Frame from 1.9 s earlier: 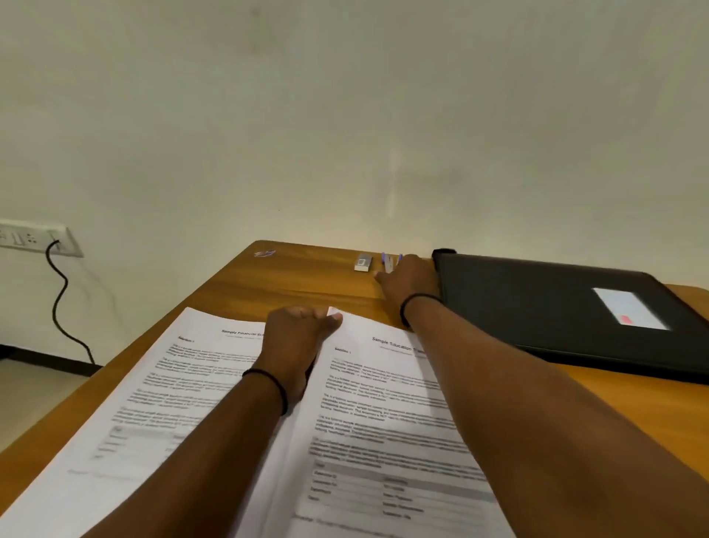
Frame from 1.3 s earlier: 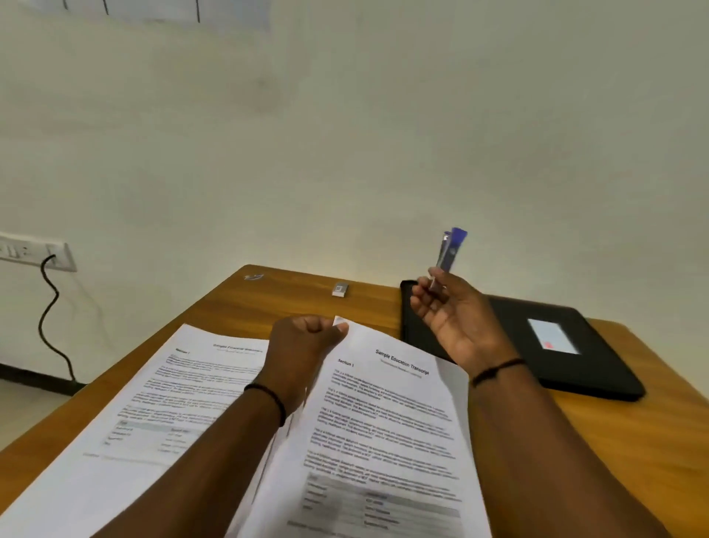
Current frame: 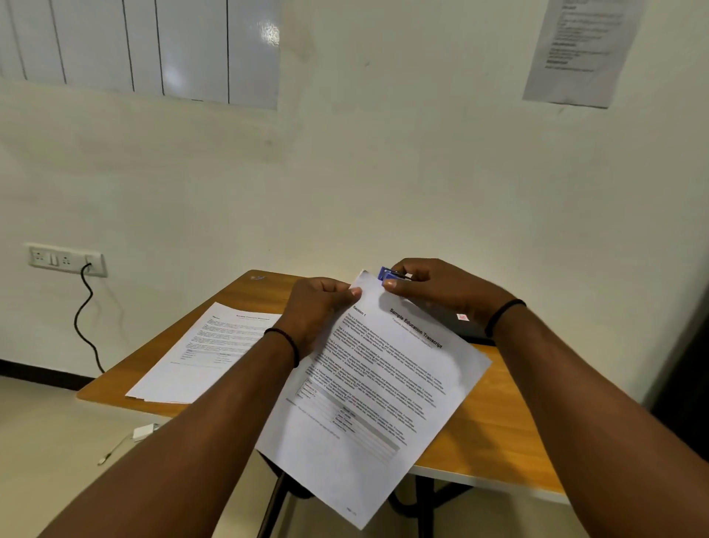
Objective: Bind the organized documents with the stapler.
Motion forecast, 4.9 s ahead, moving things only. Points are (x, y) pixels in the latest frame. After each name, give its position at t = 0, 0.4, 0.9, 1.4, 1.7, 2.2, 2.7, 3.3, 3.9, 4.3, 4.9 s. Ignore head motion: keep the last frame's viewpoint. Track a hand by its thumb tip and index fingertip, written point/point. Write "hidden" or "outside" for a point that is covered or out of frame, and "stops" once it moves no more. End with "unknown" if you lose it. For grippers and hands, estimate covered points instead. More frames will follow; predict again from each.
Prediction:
small blue and silver stapler: (395, 276) (395, 288) (379, 287) (403, 284) (439, 387) (415, 385) stops
education transcript paper stack: (368, 390) (367, 391) (368, 393) (357, 401) (331, 401) (354, 365) (453, 377) (493, 411) (531, 413) stops
financial statement paper stack: (208, 353) (208, 353) (208, 353) (208, 353) (208, 353) (208, 353) (208, 353) (208, 353) (208, 353) (246, 355) (254, 360)
left hand: (357, 293)/(354, 305) (362, 291)/(357, 308) (368, 294)/(360, 310) (359, 300)/(360, 307) (325, 301)/(325, 312) (299, 285)/(290, 292) (412, 347)/(418, 357) (468, 371)/(461, 378) (265, 332)/(262, 339) (216, 354)/(179, 357) (242, 367)/(208, 367)
right hand: (384, 278)/(389, 289) (381, 293)/(383, 295) (371, 291)/(385, 304) (393, 279)/(403, 303) (418, 363)/(427, 371) (438, 306)/(400, 327) (509, 360)/(512, 358) (559, 400)/(578, 393) (345, 348)/(347, 363) (283, 349)/(295, 360) (292, 357)/(307, 355)

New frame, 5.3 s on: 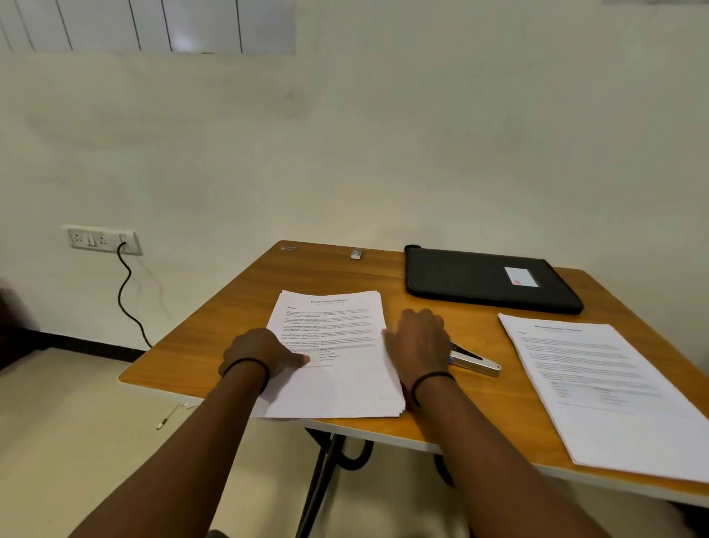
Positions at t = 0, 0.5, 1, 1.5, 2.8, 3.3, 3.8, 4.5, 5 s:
small blue and silver stapler: (470, 359) (495, 338) (570, 375) (562, 365) stops
financial statement paper stack: (330, 351) (422, 356) (422, 356) (441, 362) (432, 315) (400, 324) (409, 308) (380, 306) (386, 308)
left hand: (306, 358)/(275, 353) (368, 356)/(336, 349) (378, 339)/(333, 337) (392, 348)/(373, 344) (337, 296)/(339, 292) (332, 329)/(338, 319) (338, 289)/(351, 305) (334, 302)/(352, 306) (334, 305)/(350, 311)
right hand: (389, 325)/(404, 323) (492, 337)/(496, 326) (511, 339)/(516, 345) (456, 358)/(479, 359) (456, 305)/(461, 289) (337, 362)/(347, 342) (356, 353)/(363, 353) (352, 347)/(367, 357) (368, 321)/(369, 292)

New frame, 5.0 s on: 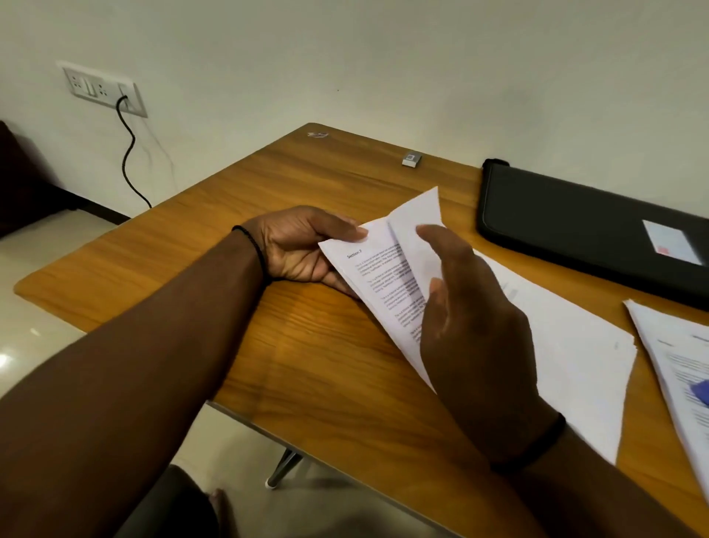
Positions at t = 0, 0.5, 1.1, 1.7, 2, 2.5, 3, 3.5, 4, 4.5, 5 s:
financial statement paper stack: (493, 322) (494, 319) (502, 330) (504, 326) (508, 324) (512, 336) (515, 338) (510, 325) (514, 335) (515, 330) (537, 348)
left hand: (362, 237)/(386, 250) (361, 232)/(385, 250) (364, 219)/(392, 254) (362, 240)/(384, 252) (364, 231)/(390, 256) (373, 229)/(363, 245) (367, 238)/(381, 254) (363, 238)/(390, 260) (376, 248)/(372, 257) (371, 248)/(366, 254) (384, 255)/(373, 268)
right hand: (415, 289)/(428, 232) (372, 306)/(404, 276) (385, 295)/(399, 294) (431, 272)/(434, 263) (379, 301)/(392, 289) (409, 283)/(417, 279) (481, 259)/(471, 245) (384, 302)/(405, 289) (441, 260)/(471, 227) (436, 265)/(440, 258) (393, 292)/(412, 301)

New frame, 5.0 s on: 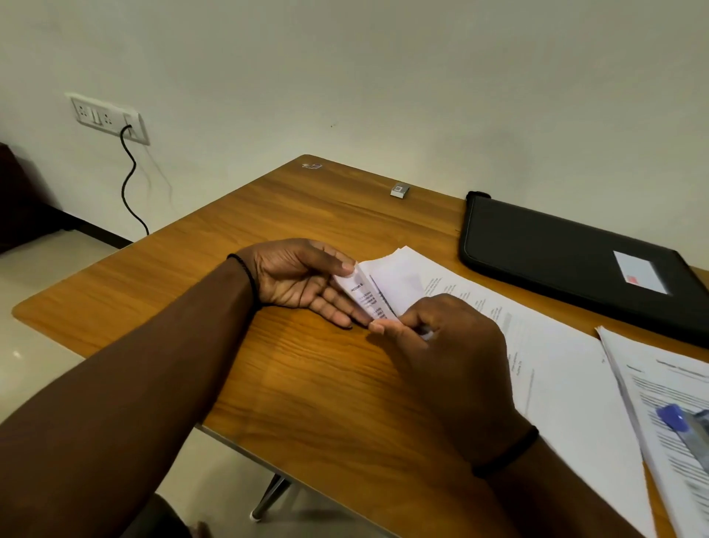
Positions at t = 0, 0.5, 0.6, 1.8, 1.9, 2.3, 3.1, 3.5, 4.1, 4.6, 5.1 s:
small blue and silver stapler: (691, 435) (691, 435) (691, 435) (691, 435) (691, 435) (691, 435) (691, 435) (648, 408) (315, 301) (310, 302) (304, 304)
financial statement paper stack: (510, 372) (495, 363) (490, 362) (484, 313) (505, 303) (644, 192) (504, 220) (455, 200) (123, 8) (359, 146) (596, 294)
left hand: (366, 283)/(359, 294) (349, 281)/(372, 292) (350, 281)/(372, 292) (383, 207)/(398, 186) (385, 144)/(410, 113) outside (430, 252)/(431, 232) (386, 238)/(392, 220) (96, 95)/(85, 45) (284, 202)/(301, 164) (512, 297)/(514, 256)
right hand: (375, 318)/(394, 326) (479, 277)/(469, 266) (453, 281)/(442, 273) (546, 231)/(641, 179) (622, 205)/(699, 153) outside (697, 364)/(644, 376) (692, 442)/(703, 409) (312, 302)/(311, 307) (588, 198)/(500, 206) (654, 384)/(680, 334)

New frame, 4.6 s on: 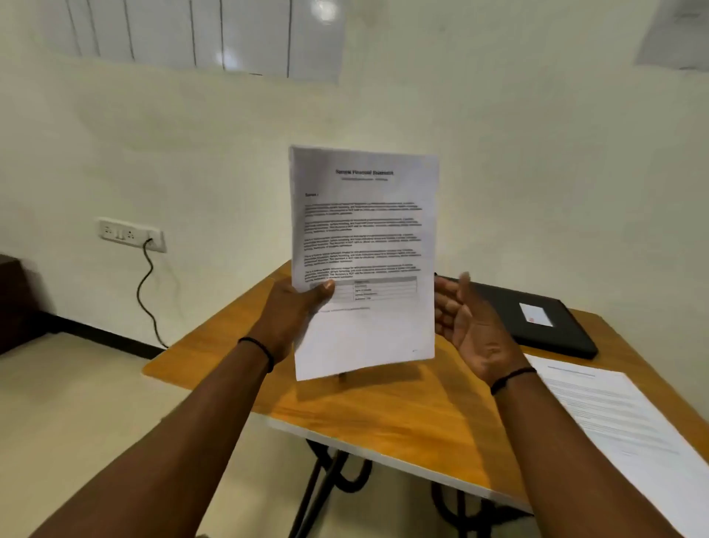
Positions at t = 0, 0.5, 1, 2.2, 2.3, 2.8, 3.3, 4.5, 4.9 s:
financial statement paper stack: (363, 261) (471, 314) (478, 325) (615, 433) (615, 431) (556, 325) (471, 326) (452, 313) (451, 315)
left hand: (333, 287)/(337, 269) (436, 318)/(436, 301) (441, 345)/(439, 332) (563, 400)/(557, 408) (568, 403)/(560, 414) (520, 308)/(516, 295) (441, 311)/(437, 297) (402, 230)/(404, 245) (400, 223)/(408, 226)
right hand: (458, 275)/(429, 280) (503, 351)/(511, 329) (507, 364)/(519, 349) (659, 443)/(689, 443) (668, 437)/(690, 436) (604, 364)/(608, 333) (498, 358)/(508, 338) (523, 253)/(516, 251) (548, 246)/(546, 246)

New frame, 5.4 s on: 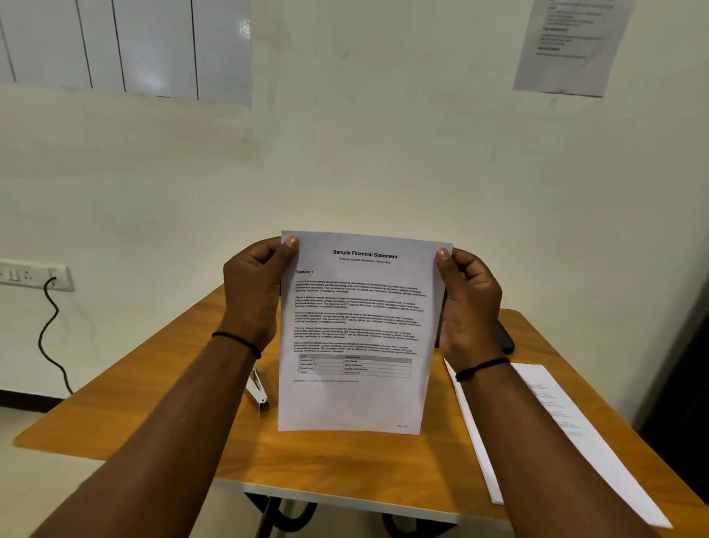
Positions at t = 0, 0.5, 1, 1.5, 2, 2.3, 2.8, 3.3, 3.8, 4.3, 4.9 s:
small blue and silver stapler: (255, 388) (255, 388) (261, 382) (266, 377) (272, 371) (328, 352) (352, 366) (346, 367) stops
financial statement paper stack: (358, 334) (356, 330) (285, 440) (178, 490) (180, 506) (250, 490) (318, 470) stops
left hand: (292, 243)/(302, 245) (285, 233)/(293, 237) (226, 339)/(217, 361) (121, 393)/(115, 410) (142, 396)/(118, 421) (231, 374)/(220, 391) (329, 361)/(326, 368) (330, 363)/(323, 366) (323, 373)/(317, 380) (335, 364)/(325, 377) (338, 360)/(328, 378)
right hand: (438, 255)/(440, 253) (439, 242)/(438, 243) (342, 338)/(342, 346) (255, 370)/(268, 383) (275, 372)/(289, 383) (333, 345)/(322, 356) (355, 369)/(354, 371) (351, 368)/(350, 372) (347, 370)/(345, 372) stops

